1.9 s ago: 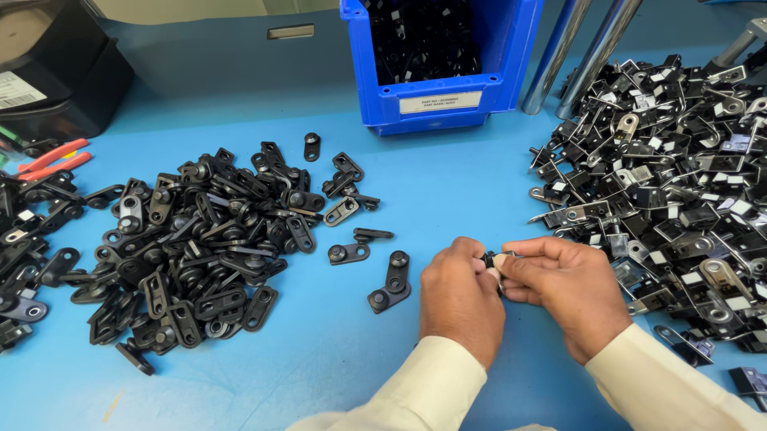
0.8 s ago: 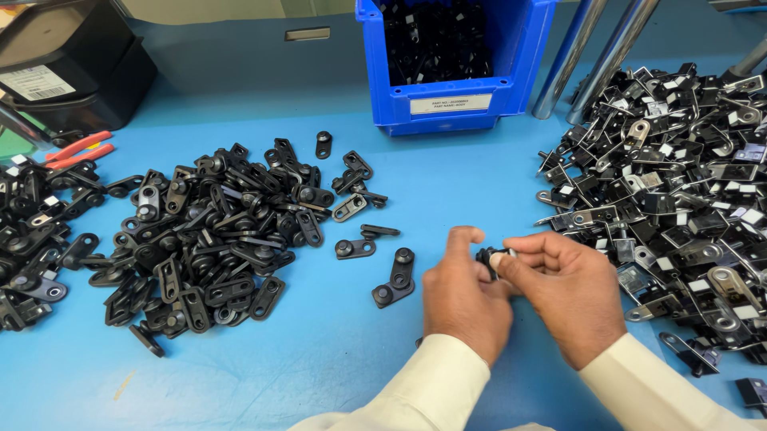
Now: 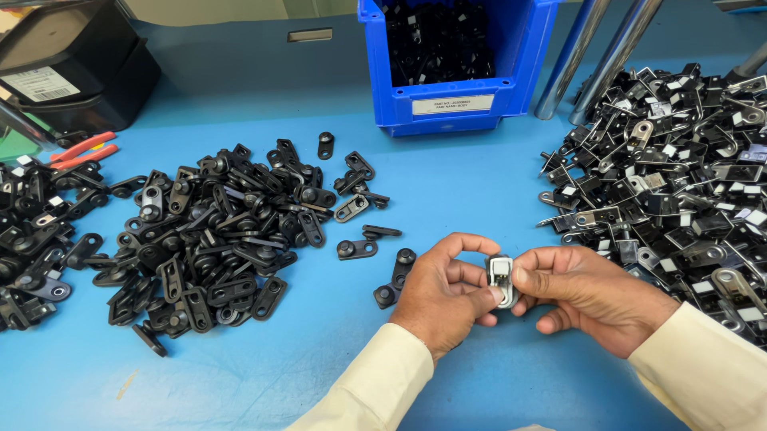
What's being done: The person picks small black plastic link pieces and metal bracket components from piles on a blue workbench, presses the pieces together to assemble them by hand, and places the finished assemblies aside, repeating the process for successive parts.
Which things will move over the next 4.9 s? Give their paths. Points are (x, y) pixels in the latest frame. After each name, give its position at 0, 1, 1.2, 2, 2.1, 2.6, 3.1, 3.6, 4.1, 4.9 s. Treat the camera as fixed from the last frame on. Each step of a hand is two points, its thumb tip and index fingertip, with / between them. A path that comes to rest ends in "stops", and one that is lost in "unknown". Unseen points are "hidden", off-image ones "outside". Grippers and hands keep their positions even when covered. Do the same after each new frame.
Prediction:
black plastic link: (500, 280) (490, 279) (475, 267) (473, 256) (464, 251) (479, 270) (485, 258) (443, 240) (483, 240) (482, 242)
metal bracket with white square: (501, 280) (492, 281) (477, 267) (472, 258) (463, 252) (482, 274) (491, 260) (446, 237) (484, 238) (484, 241)
left hand: (504, 295)/(498, 253) (478, 293)/(467, 267) (473, 285)/(459, 249) (479, 268)/(465, 246) (472, 259)/(452, 237) (496, 277)/(465, 253) (490, 257)/(478, 248) (459, 235)/(457, 233) (464, 239)/(471, 238) (474, 239)/(475, 243)
right hand: (519, 273)/(518, 287) (517, 277)/(512, 281) (508, 293)/(501, 284) (501, 284)/(497, 264) (491, 288)/(493, 262) (505, 273)/(501, 282) (515, 253)/(500, 253) (530, 241)/(525, 245) (498, 245)/(488, 255) (500, 248)/(491, 254)

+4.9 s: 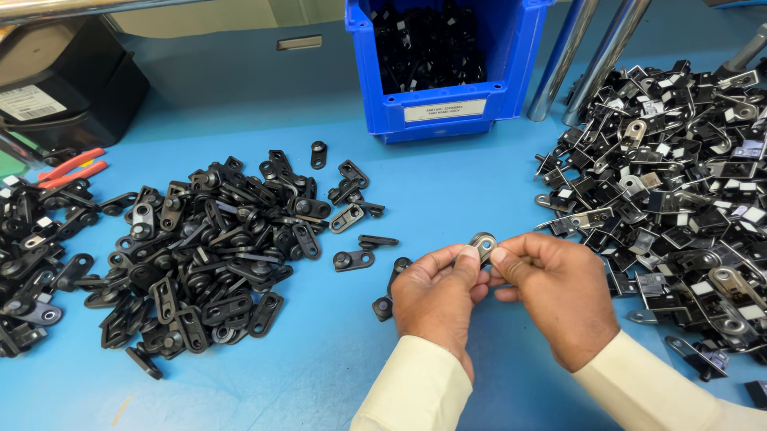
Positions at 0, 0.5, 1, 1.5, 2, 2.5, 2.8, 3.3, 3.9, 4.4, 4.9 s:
black plastic link: (481, 251) (481, 262) (473, 262) (482, 273) (499, 265) (494, 266) (494, 260) (498, 259) (489, 263) (494, 265) (470, 259)
metal bracket with white square: (482, 250) (482, 260) (477, 262) (486, 274) (499, 265) (494, 268) (494, 260) (498, 259) (490, 265) (496, 268) (470, 260)
left hand: (472, 250)/(473, 252) (475, 261)/(475, 266) (482, 258)/(467, 263) (505, 273)/(486, 270) (498, 253)/(492, 268) (485, 256)/(486, 263) (476, 252)/(482, 260) (495, 260)/(492, 260) (484, 272)/(483, 269) (501, 274)/(497, 263) (475, 255)/(475, 268)
right hand: (499, 256)/(490, 263) (495, 262)/(495, 282) (498, 257)/(497, 253) (503, 256)/(500, 260) (530, 229)/(510, 243) (509, 256)/(498, 251) (513, 266)/(507, 243) (515, 269)/(506, 268) (510, 277)/(503, 275) (514, 277)/(506, 276) (518, 274)/(522, 238)

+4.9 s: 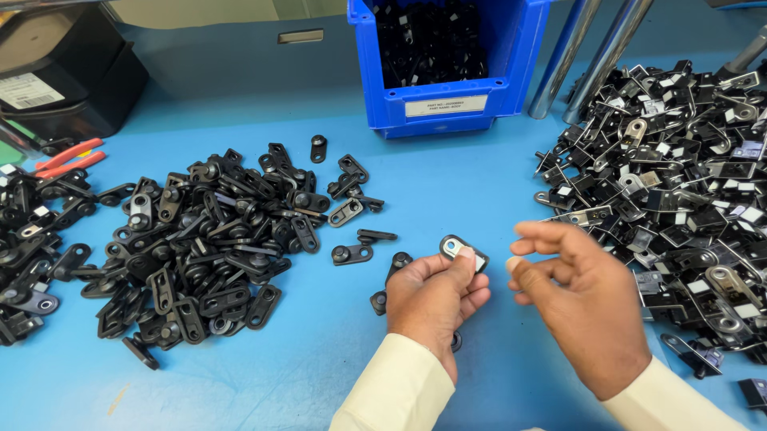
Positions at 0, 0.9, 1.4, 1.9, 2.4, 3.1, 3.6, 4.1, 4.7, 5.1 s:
black plastic link: (464, 253) (490, 261) (492, 279) hidden hidden hidden hidden hidden hidden hidden
metal bracket with white square: (464, 254) (492, 260) (496, 277) hidden hidden hidden hidden hidden hidden hidden
black plastic link: (398, 267) (398, 267) (398, 267) (393, 263) (417, 255) (421, 261) (438, 281) (443, 283) (477, 290) (483, 289)
metal bracket with white square: (559, 222) (559, 222) (559, 222) (559, 222) (514, 228) (473, 285) (503, 265) (551, 259) (496, 275) (500, 275)
left hand: (468, 248)/(469, 262) (468, 248)/(478, 259) (478, 280)/(478, 286) (396, 267)/(380, 246) (413, 249)/(408, 226) (407, 263)/(416, 241) (429, 272)/(425, 264) (434, 279)/(431, 285) (459, 274)/(459, 278) (464, 275)/(463, 279)
right hand: (511, 268)/(516, 233) (514, 278)/(497, 247) (505, 254)/(498, 270) (538, 209)/(537, 191) (516, 232)/(508, 221) (455, 309)/(462, 276) (467, 288)/(487, 250) (530, 267)/(542, 242) (497, 293)/(498, 267) (502, 287)/(501, 265)

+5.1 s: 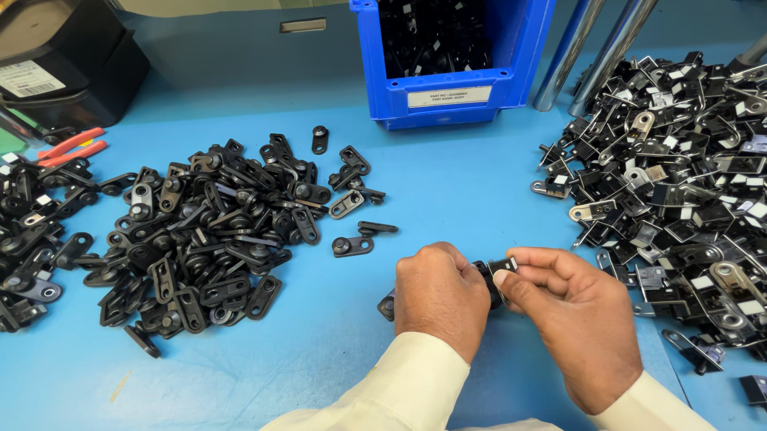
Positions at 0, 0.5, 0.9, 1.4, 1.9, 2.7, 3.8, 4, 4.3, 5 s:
black plastic link: (485, 283) (498, 286) (497, 277) (494, 277) (494, 273) (492, 267) (496, 269) (499, 270) (490, 262) (491, 252)
metal bracket with white square: (502, 269) (508, 272) (510, 265) (506, 279) (508, 271) (500, 272) (499, 271) (500, 271) (492, 263) (491, 253)
left hand: (466, 268)/(465, 273) (475, 272)/(475, 276) (473, 263)/(474, 270) (477, 266)/(478, 272) (491, 292)/(488, 283) (488, 289)/(480, 268) (502, 282)/(492, 259) (496, 281)/(490, 257) (493, 272)/(482, 248) (500, 254)/(475, 242)
right hand: (506, 281)/(505, 259) (514, 273)/(510, 262) (518, 269)/(516, 252) (508, 296)/(511, 262) (509, 276)/(504, 264) (511, 261)/(507, 253) (517, 259)/(513, 276) (519, 265)/(511, 271) (523, 283)/(518, 261) (524, 282)/(520, 260)

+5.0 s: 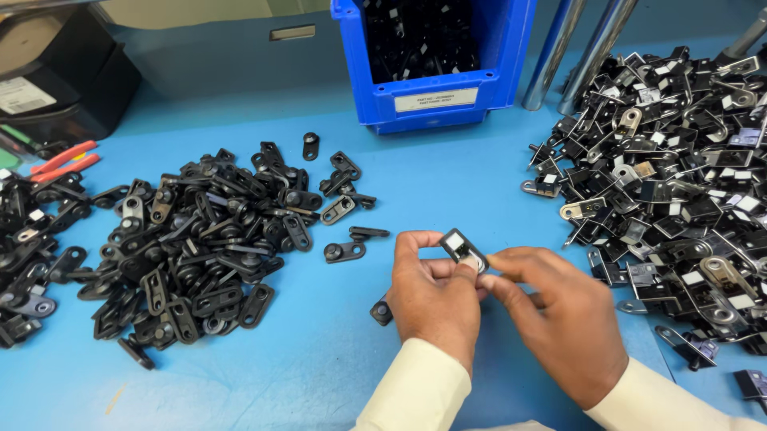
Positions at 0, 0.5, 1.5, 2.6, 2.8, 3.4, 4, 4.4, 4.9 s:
black plastic link: (464, 251) (482, 267) (480, 265) (490, 268) (483, 266) (479, 249) (482, 244) (491, 247) (501, 255)
metal bracket with white square: (464, 253) (488, 269) (486, 266) (491, 268) (489, 266) (479, 248) (481, 242) (491, 244) (510, 251)
left hand: (472, 253)/(449, 242) (487, 265)/(459, 239) (483, 273)/(473, 265) (483, 264)/(487, 271) (487, 268)/(477, 273) (483, 243)/(482, 252) (474, 240)/(477, 248) (485, 240)/(486, 253) (498, 274)/(486, 253)
right hand: (496, 279)/(493, 258) (506, 270)/(506, 282) (506, 264)/(498, 265) (507, 258)/(502, 272) (506, 253)/(503, 265) (541, 227)/(523, 256) (514, 248)/(507, 259) (512, 269)/(504, 250) (533, 255)/(517, 242)

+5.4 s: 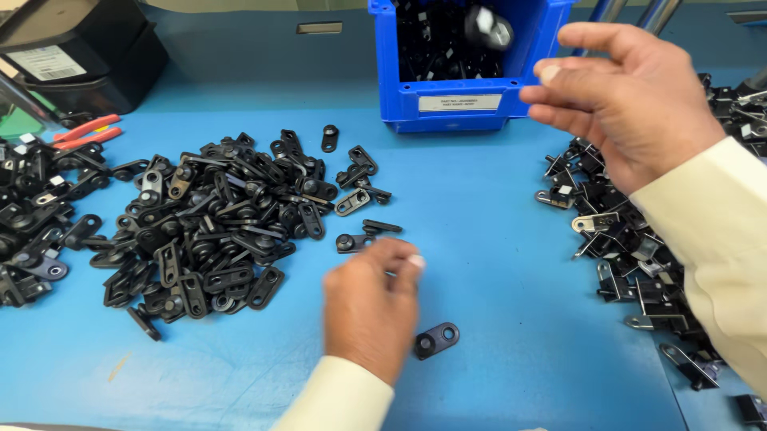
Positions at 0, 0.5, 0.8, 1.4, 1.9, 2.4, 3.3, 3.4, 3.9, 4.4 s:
black plastic link: (399, 301) (398, 301) (417, 263) (434, 282) (435, 292) (445, 289) (500, 289) (503, 288) (506, 282) (505, 260)
metal bracket with white square: (556, 198) (556, 198) (556, 198) (548, 192) (515, 243) (511, 236) (515, 280) (520, 278) (519, 291) (512, 268)
left hand: (417, 262)/(412, 254) (362, 246)/(348, 206) (417, 268)/(412, 235) (427, 263)/(426, 261) (433, 268)/(427, 279) (442, 269)/(436, 280) (483, 266)/(481, 273) (485, 270)/(487, 278) (493, 272)/(498, 280) (501, 265)/(504, 246)
right hand: (550, 87)/(553, 60) (419, 324)/(400, 286) (429, 281)/(424, 261) (548, 199)/(551, 182) (518, 239)/(514, 231) (505, 246)/(514, 219) (519, 286)/(519, 272) (523, 285)/(523, 272) (521, 305)/(522, 275) (526, 262)/(523, 263)

